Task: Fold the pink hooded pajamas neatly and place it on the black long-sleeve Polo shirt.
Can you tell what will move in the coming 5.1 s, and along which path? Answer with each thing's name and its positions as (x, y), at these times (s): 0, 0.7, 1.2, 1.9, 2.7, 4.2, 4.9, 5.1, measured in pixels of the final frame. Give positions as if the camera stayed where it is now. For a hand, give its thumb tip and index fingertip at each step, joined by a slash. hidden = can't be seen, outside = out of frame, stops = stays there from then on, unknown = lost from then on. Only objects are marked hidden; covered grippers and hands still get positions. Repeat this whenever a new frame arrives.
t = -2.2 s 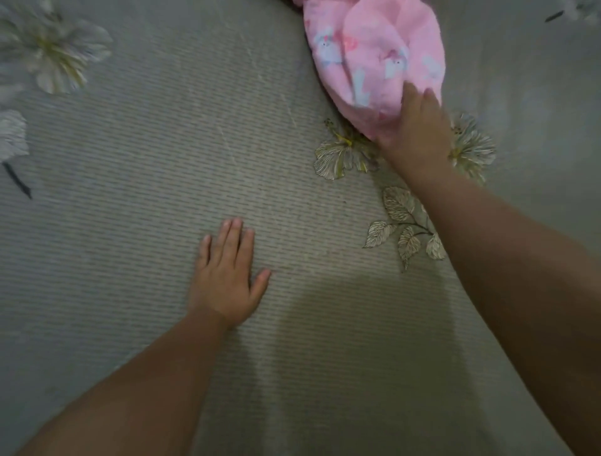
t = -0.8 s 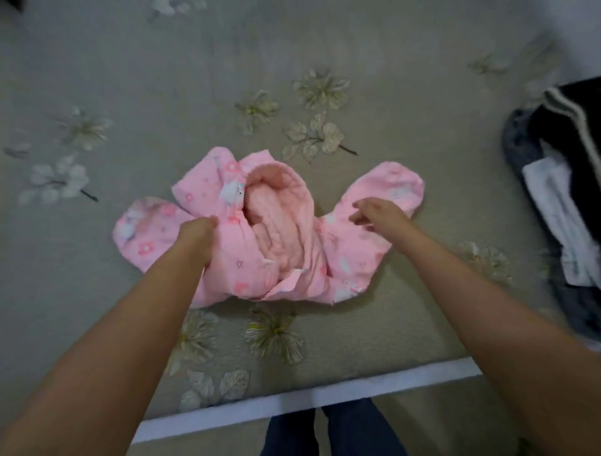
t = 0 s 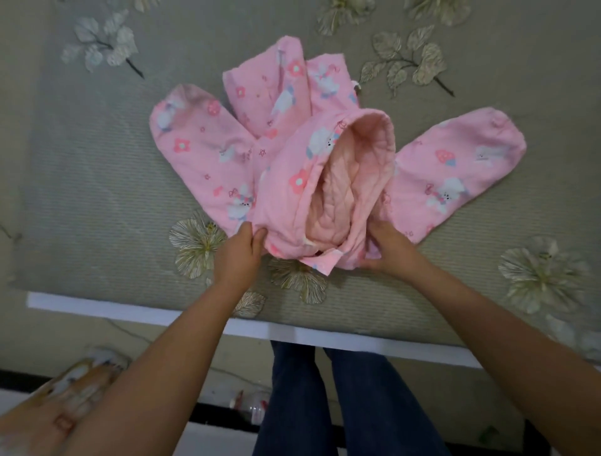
pink hooded pajama top: (305, 169) (360, 71) hidden (159, 274) (247, 105) (245, 109) (280, 131) (280, 131)
left hand: (257, 226)/(249, 235) (225, 9)/outside unknown
right hand: (350, 263)/(356, 224) outside unknown

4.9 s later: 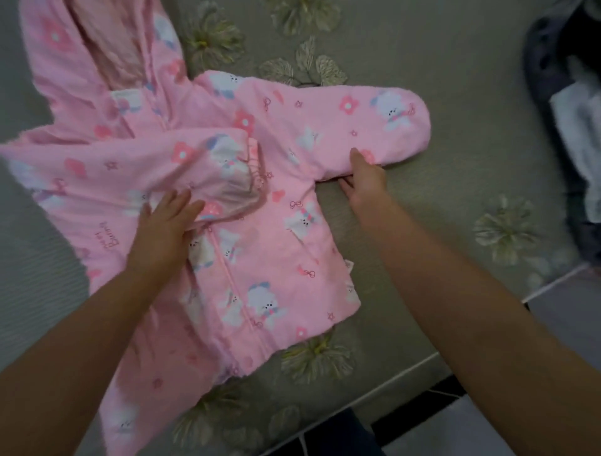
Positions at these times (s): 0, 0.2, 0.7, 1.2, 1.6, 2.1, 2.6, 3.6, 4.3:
pink hooded pajama top: (211, 221) (213, 222) (185, 233) (175, 208) (166, 199) (173, 261) (204, 257) (228, 330) (207, 314)
left hand: (187, 229)/(196, 202) (199, 221)/(197, 191) (79, 249)/(89, 236) (115, 179)/(100, 163) (114, 177)/(100, 163) outside (159, 260)/(171, 261) outside/(195, 382) (191, 379)/(183, 340)
right hand: (346, 152)/(349, 159) (348, 141)/(346, 143) (222, 219)/(194, 192) (159, 34)/(156, 46) (136, 14)/(119, 6) (239, 213)/(207, 208) (169, 165)/(159, 114) (297, 375)/(268, 358) (242, 329)/(251, 326)

